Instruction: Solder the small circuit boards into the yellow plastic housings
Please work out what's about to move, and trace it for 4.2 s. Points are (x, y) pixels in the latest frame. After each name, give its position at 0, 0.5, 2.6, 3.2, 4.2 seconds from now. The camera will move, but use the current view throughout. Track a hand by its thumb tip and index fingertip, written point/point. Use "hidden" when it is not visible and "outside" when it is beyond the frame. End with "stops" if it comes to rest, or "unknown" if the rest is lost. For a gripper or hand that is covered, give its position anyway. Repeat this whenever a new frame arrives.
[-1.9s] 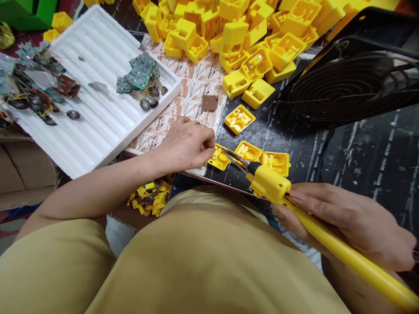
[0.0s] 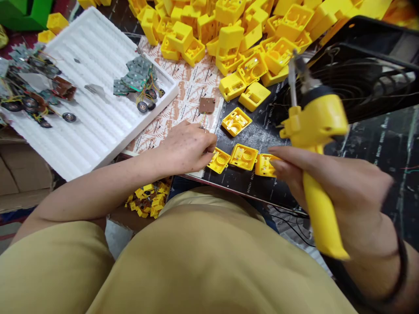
yellow soldering gun: (314, 135) (242, 100) (282, 162) (288, 160) (292, 158)
yellow plastic housing: (236, 122) (232, 128) (229, 137) stops
left hand: (208, 152)/(205, 154) (203, 119)/(208, 123) (215, 130)/(213, 131) stops
right hand: (278, 166)/(271, 152) (233, 129)/(228, 121) (276, 175)/(288, 175) (282, 177)/(290, 178) (292, 172)/(290, 173)

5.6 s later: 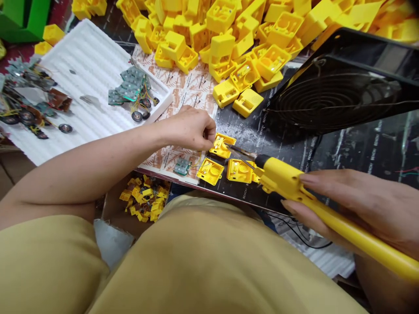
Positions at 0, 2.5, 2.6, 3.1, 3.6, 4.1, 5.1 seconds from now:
yellow soldering gun: (288, 183) (268, 143) (267, 139) (256, 130) (260, 132) (257, 138) (255, 145)
yellow plastic housing: (259, 175) (248, 161) (248, 161) (244, 165) stops
small circuit board with wires: hidden (133, 65) (145, 77) (198, 125) (217, 157) (218, 157) (212, 164)
small circuit board with wires: hidden hidden hidden (187, 122) (183, 128) (182, 129) (179, 131)
left hand: (206, 145)/(206, 146) (140, 52)/(139, 62) unknown
right hand: (287, 199)/(298, 180) (241, 170)/(241, 155) (241, 170)/(243, 152) (220, 170)/(228, 150) (220, 161)/(231, 154) (222, 164)/(223, 158) (216, 171)/(228, 165)

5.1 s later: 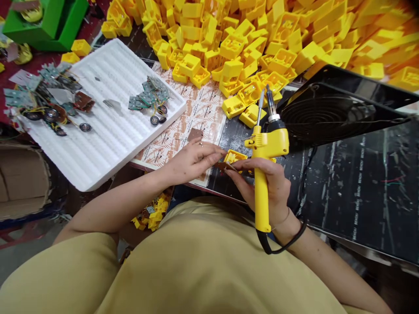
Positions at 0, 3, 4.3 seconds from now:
yellow soldering gun: (266, 148) (298, 196) (290, 205)
right hand: (228, 172)/(242, 165) (296, 209)/(320, 190) (293, 223)/(298, 224)

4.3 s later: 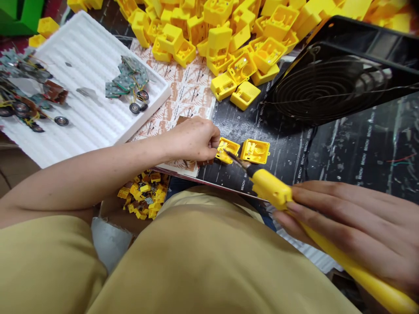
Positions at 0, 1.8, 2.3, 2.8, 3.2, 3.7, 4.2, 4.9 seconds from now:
yellow soldering gun: (278, 194) (273, 180) (326, 157) (299, 111) (250, 110) (314, 142) (297, 155) (280, 169)
yellow plastic housing: (255, 152) (255, 152) (255, 152) (257, 140) (229, 137) stops
left hand: (207, 150)/(210, 154) (217, 143)/(218, 144) (216, 143)/(218, 144) (190, 130)/(200, 128) (187, 133)/(188, 140) (201, 137)/(203, 139) (213, 136)/(217, 138) (215, 137)/(215, 139)
right hand: (280, 212)/(284, 213) (281, 200)/(285, 201) (284, 192)/(293, 161) (255, 155)/(262, 137) (228, 147)/(229, 130) (277, 176)/(285, 141) unknown

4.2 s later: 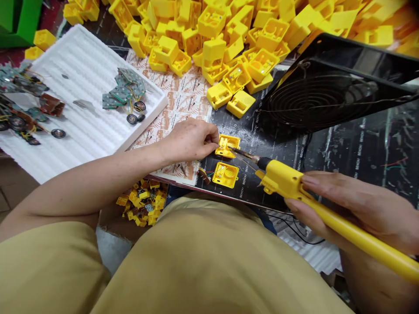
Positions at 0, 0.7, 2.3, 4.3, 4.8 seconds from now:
yellow soldering gun: (292, 168) (276, 180) hidden hidden (378, 181)
yellow plastic housing: (219, 94) (219, 94) (219, 94) (219, 94) (213, 124)
left hand: (211, 145)/(214, 146) (212, 145)/(212, 148) (216, 137)/(217, 138) (227, 185)/(236, 164) (237, 121)/(244, 91)

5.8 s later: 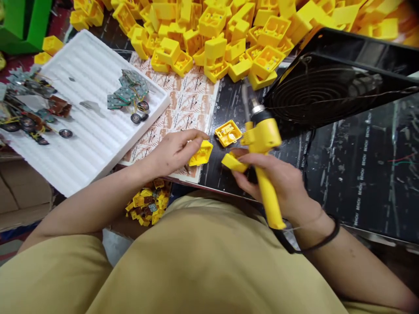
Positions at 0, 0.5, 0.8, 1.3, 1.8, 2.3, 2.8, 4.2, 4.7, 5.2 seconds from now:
yellow soldering gun: (263, 142) (269, 136) (274, 135) (285, 146) (257, 138) (282, 136) (221, 117) hidden hidden hidden
yellow plastic housing: (201, 154) (196, 151) (199, 148) (195, 153) (218, 148) (214, 146) (212, 144) (215, 153) stops
yellow plastic housing: (234, 162) (243, 153) (247, 156) (255, 164) (245, 157) (261, 160) stops
small circuit board with wires: hidden hidden hidden hidden hidden (125, 72) (140, 37) (174, 151) hidden hidden
left hand: (203, 143)/(206, 144) (197, 164)/(203, 142) (220, 156)/(217, 124) (201, 162)/(221, 135) (218, 160)/(218, 131) (123, 66)/(123, 71) (132, 32)/(127, 41) (191, 145)/(192, 146) (197, 154)/(199, 156) (199, 152)/(201, 155)
right hand: (233, 170)/(229, 160) (233, 175)/(243, 150) (245, 166)/(249, 149) (247, 178)/(253, 157) (241, 168)/(237, 154) (244, 168)/(249, 146) (206, 151)/(202, 135) unknown

